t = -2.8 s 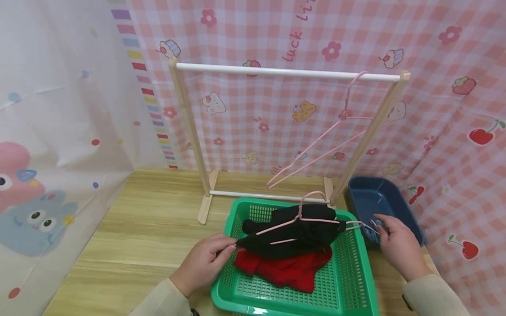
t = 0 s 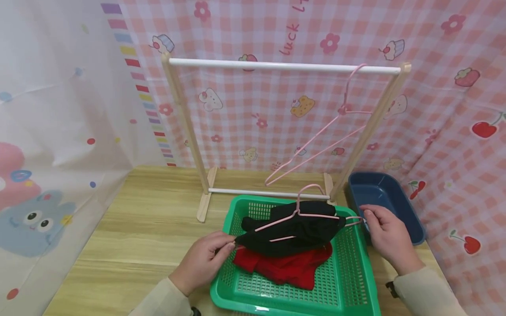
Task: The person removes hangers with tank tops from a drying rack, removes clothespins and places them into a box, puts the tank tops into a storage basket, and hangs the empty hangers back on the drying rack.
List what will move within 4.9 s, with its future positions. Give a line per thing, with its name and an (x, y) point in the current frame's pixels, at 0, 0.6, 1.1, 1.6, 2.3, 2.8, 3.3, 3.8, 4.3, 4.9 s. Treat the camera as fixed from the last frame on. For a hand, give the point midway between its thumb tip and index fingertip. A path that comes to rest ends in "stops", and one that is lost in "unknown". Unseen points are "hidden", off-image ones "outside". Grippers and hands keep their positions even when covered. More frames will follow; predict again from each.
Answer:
pink plastic hanger: (297, 215) (298, 218) (296, 219) (295, 218) (292, 218) (289, 217) (287, 216) (286, 214) stops
left hand: (238, 239) (237, 241) (234, 243) (232, 243) (229, 243) (227, 242) (225, 242) stops
right hand: (356, 207) (328, 218) (329, 217) (333, 215) (337, 212) (340, 211) (344, 211) (348, 212) stops

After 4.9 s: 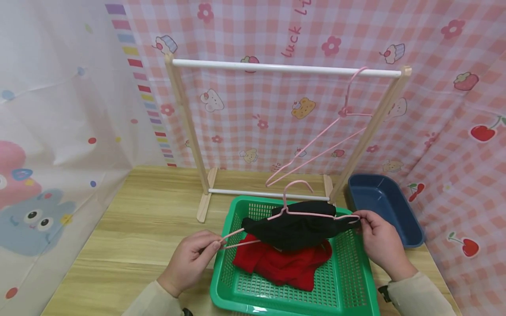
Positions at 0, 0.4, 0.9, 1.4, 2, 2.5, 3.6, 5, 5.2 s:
pink plastic hanger: (285, 212) (284, 212) (285, 212) (285, 212) (285, 210) (283, 207) (290, 213) (308, 221) (307, 221)
left hand: (223, 240) (224, 240) (223, 239) (224, 240) (223, 239) (223, 238) (228, 238) (251, 243) (256, 245)
right hand: (350, 215) (351, 215) (350, 215) (347, 216) (342, 218) (340, 220) (332, 216) (301, 221) (297, 223)

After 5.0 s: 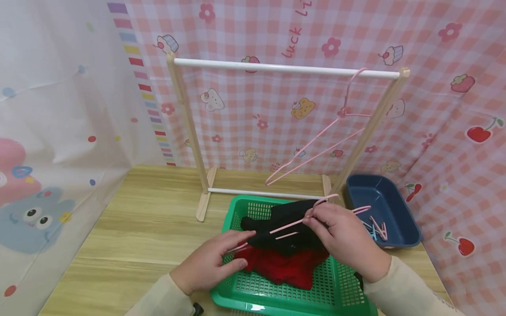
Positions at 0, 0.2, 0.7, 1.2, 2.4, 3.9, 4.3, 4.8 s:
pink plastic hanger: (308, 219) (307, 219) (309, 218) (326, 209) (347, 198) (339, 176) (329, 166) (317, 153)
black tank top: (288, 228) (287, 228) (287, 230) (290, 230) (292, 235) stops
left hand: (251, 241) (255, 243) (253, 245) (244, 246) (240, 251) (249, 262) stops
right hand: (300, 220) (297, 221) (299, 218) (318, 209) (336, 195) (328, 174) (319, 166) (309, 154)

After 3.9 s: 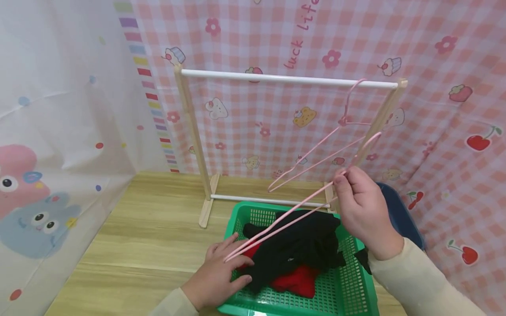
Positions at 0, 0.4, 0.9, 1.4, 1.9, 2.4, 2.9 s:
pink plastic hanger: (340, 182) (330, 172) (318, 159) (320, 145) (337, 128) (346, 122) (350, 120)
right hand: (329, 180) (321, 172) (310, 160) (312, 144) (327, 126) (337, 118) (343, 114)

